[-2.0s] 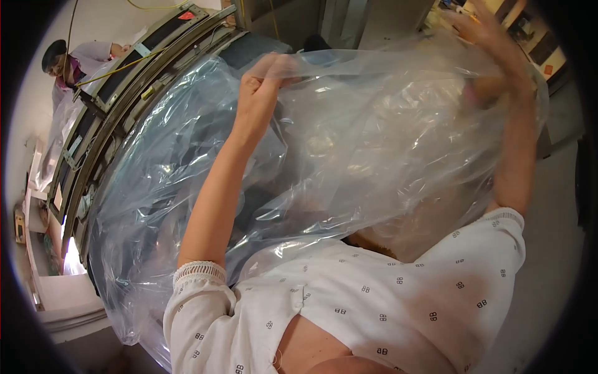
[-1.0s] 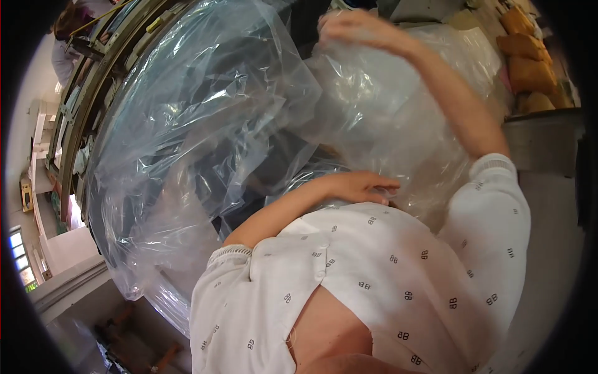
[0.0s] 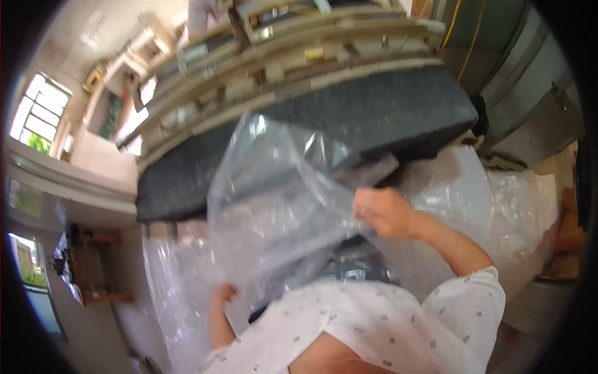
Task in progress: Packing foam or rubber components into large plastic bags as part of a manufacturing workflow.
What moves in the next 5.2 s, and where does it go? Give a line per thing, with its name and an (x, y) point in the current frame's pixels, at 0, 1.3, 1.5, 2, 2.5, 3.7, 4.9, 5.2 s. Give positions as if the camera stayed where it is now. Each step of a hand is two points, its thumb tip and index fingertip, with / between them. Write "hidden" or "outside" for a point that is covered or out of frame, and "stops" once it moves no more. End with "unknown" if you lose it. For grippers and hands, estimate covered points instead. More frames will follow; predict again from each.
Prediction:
large clear plastic bag: (276, 215) (304, 217) (310, 222) (372, 213) (377, 218) (341, 220) (402, 208) (357, 181)
left hand: (231, 296)/(233, 294) (285, 112)/(279, 114) (282, 112)/(279, 112) (260, 125)/(266, 99) (398, 164)/(402, 158) (204, 110)/(212, 107) (123, 201)/(125, 203) (120, 230)/(121, 232)
right hand: (366, 215)/(366, 214) (403, 223)/(402, 225) (410, 219)/(410, 221) (426, 143)/(421, 144) (406, 167)/(400, 160) (451, 206)/(448, 201) unknown

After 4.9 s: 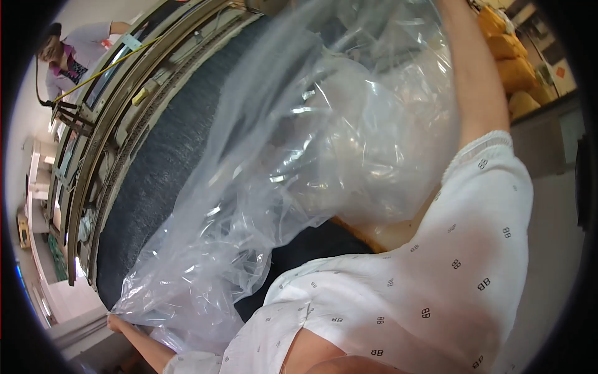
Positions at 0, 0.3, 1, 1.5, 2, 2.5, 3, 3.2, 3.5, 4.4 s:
large clear plastic bag: (285, 173) (246, 170) (223, 197) (202, 251) (207, 253) (185, 259) (189, 265) (200, 237) (202, 232) (196, 309)
left hand: (108, 318)/(110, 318) (125, 342)/(127, 343) (105, 320)/(105, 322) (97, 296)/(98, 295) (95, 294)/(96, 291) (95, 296)/(96, 293) (96, 293)/(97, 292) (94, 293)/(96, 291) (93, 293)/(94, 292) (94, 283)/(95, 279)
right hand: outside (309, 37)/(310, 30) (273, 35)/(279, 20) (199, 77)/(179, 75) (291, 164)/(285, 158) (236, 215)/(228, 206) (211, 265)/(201, 263) (226, 272)/(223, 273) (215, 256)/(209, 246) (268, 322)/(261, 301)

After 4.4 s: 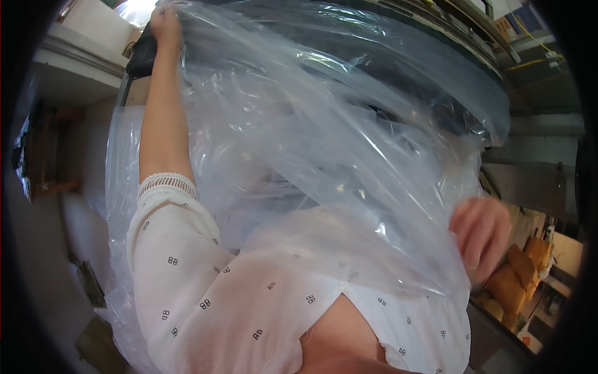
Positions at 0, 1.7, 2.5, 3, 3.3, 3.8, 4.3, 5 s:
large clear plastic bag: (313, 145) (452, 164) (373, 114) (366, 119) (371, 125) (366, 93) (363, 87) (366, 77)
left hand: (170, 2)/(173, 3) outside (119, 45)/(117, 45) (103, 54)/(101, 55) (80, 85)/(83, 82) (125, 18)/(127, 18) (153, 1)/(152, 3) (133, 14)/(140, 14)
right hand: (491, 236)/(479, 219) (562, 226)/(562, 227) (502, 96)/(512, 92) (486, 102)/(487, 104) (485, 101)/(486, 100) (521, 83)/(521, 82) (498, 72)/(499, 72) (504, 70)/(504, 76)

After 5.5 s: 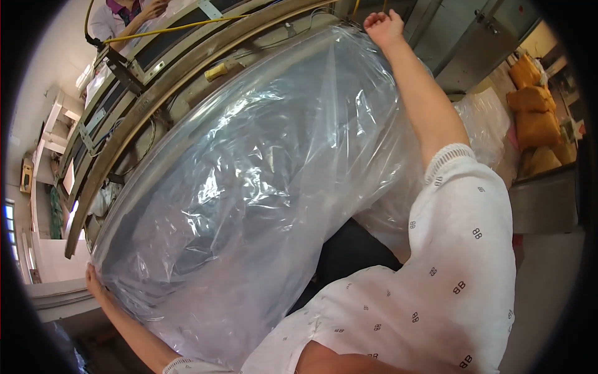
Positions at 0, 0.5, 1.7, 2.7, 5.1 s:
large clear plastic bag: (248, 187) (287, 208) (268, 268) (332, 196) (304, 222)
left hand: (86, 266)/(89, 265) (106, 203)/(103, 194) (136, 293)/(132, 288) (104, 270)/(105, 274) (112, 255)/(111, 253)
right hand: (389, 11)/(380, 16) (384, 63)/(381, 67) (342, 144)/(335, 141) (502, 27)/(500, 22) (481, 47)/(491, 25)

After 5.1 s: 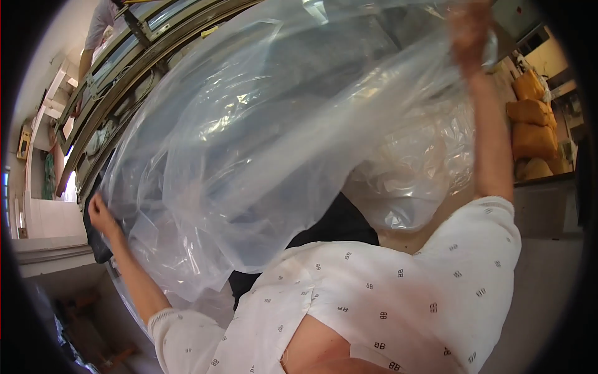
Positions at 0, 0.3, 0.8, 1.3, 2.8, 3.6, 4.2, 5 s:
large clear plastic bag: (262, 150) (243, 167) (241, 158) (238, 166) (224, 155) (226, 151) (236, 179) (247, 177)
left hand: (97, 198)/(97, 198) (87, 246)/(88, 249) (89, 243)/(88, 245) (78, 273)/(76, 271) (77, 208)/(79, 207) (74, 216)/(77, 215) (73, 244)/(68, 238) (121, 238)/(126, 241)
right hand: (442, 8)/outside (358, 62)/(359, 49) (318, 14)/(318, 11) (308, 30)/(309, 29) (307, 5)/(310, 5) outside/(329, 1) (348, 25)/(343, 35) (293, 77)/(299, 65)

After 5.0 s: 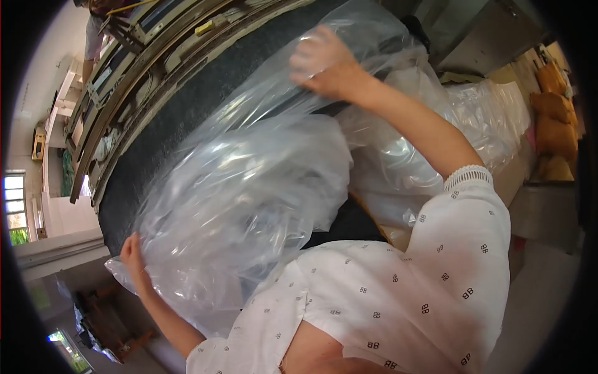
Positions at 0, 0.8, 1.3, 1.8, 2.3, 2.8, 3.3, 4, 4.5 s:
large clear plastic bag: (252, 178) (222, 206) (229, 191) (266, 184) (261, 204) (287, 196) (270, 166) (239, 172) (257, 197)
left hand: (133, 234)/(138, 236) (106, 206)/(109, 209) (104, 195)/(105, 201) (109, 186)/(112, 186) (104, 181)/(105, 181) (118, 186)/(121, 184) (114, 224)/(116, 222) (108, 252)/(108, 248) (157, 298)/(155, 293)
right hand: (300, 70)/(306, 56) (346, 93)/(344, 77) (348, 145)/(346, 144) (424, 146)/(413, 147) (385, 200)/(378, 179) (554, 70)/(549, 60) (362, 56)/(356, 29) (282, 25)/(293, 24) (260, 34)/(263, 29)

